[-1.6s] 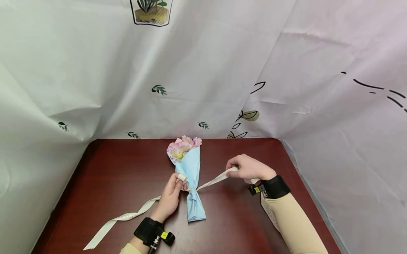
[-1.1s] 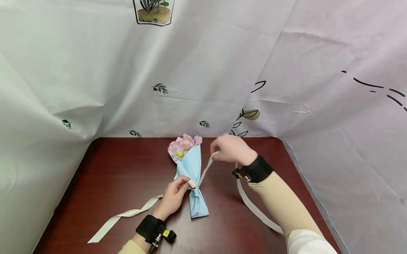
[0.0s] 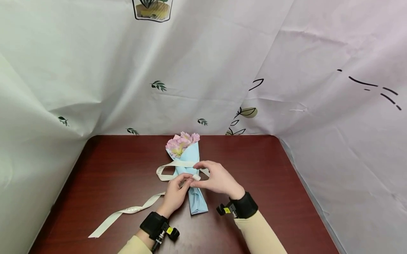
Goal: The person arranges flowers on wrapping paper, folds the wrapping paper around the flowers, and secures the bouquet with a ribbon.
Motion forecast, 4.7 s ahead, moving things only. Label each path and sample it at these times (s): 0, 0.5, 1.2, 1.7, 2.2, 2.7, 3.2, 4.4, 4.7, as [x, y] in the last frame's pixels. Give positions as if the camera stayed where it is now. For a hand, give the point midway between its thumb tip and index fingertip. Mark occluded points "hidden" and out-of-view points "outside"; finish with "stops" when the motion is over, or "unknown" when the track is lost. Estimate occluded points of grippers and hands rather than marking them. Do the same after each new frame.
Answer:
cream ribbon: [195, 177] [195, 176] [189, 179] [190, 179] [191, 180] [187, 181] stops
left hand: [193, 180] [193, 180] [163, 177] [159, 183] [163, 186] [149, 177] [134, 164] [186, 191] [182, 175]
right hand: [193, 177] [194, 179] [194, 178] [194, 178] [196, 177] [196, 176] [194, 176] [184, 172] [183, 172]

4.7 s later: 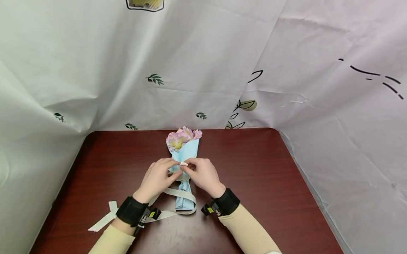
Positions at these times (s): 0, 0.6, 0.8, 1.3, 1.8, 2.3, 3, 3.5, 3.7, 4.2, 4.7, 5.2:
right hand: [181, 167] [183, 198] [184, 198] [187, 180] [192, 181] [193, 174] [184, 181] [185, 178] [185, 175] [191, 174] [187, 174] [186, 174]

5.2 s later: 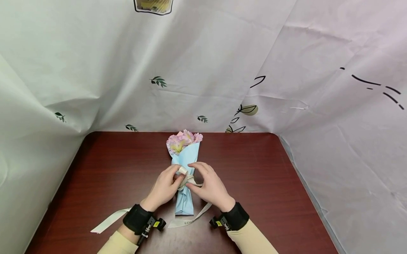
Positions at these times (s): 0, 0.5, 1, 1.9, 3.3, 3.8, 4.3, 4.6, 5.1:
left hand: [186, 176] [186, 178] [187, 179] [179, 170] [191, 179] [185, 174] stops
right hand: [188, 177] [184, 177] [186, 176] [190, 175] [190, 177] [191, 198] [192, 186] [190, 188] [189, 179]

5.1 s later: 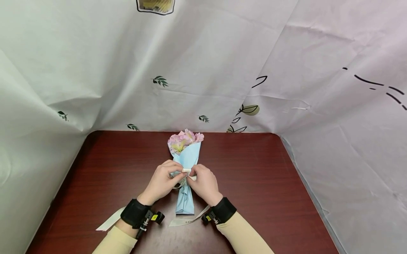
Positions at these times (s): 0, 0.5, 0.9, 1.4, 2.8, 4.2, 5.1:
left hand: [187, 176] [187, 178] [188, 179] [188, 179] [189, 167] [192, 172] [191, 175]
right hand: [190, 179] [191, 169] [191, 172] [188, 175] [195, 177] [194, 185] [193, 184]

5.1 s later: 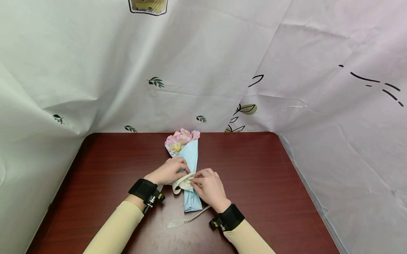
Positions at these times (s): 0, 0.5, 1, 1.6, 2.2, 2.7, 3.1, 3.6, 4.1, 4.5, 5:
cream ribbon: [186, 181] [187, 180] [190, 177] [190, 176] [195, 176] [195, 178] [195, 178] [195, 177] [195, 177] [193, 178] [191, 179]
left hand: [188, 176] [186, 174] [173, 167] [162, 167] [161, 167] [161, 168] [161, 168] [158, 168] [156, 170] [150, 173] [144, 177]
right hand: [191, 185] [193, 181] [203, 175] [209, 171] [211, 164] [200, 173] [208, 176] [230, 162] [228, 169] [227, 169] [225, 176]

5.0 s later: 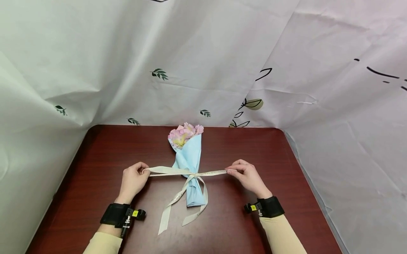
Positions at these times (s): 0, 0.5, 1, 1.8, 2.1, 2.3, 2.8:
left hand: [146, 171] [149, 172] [150, 177] [146, 178] [144, 183] [143, 185] [141, 187]
right hand: [229, 173] [229, 171] [228, 183] [229, 175] [227, 176] [227, 177] [228, 180]

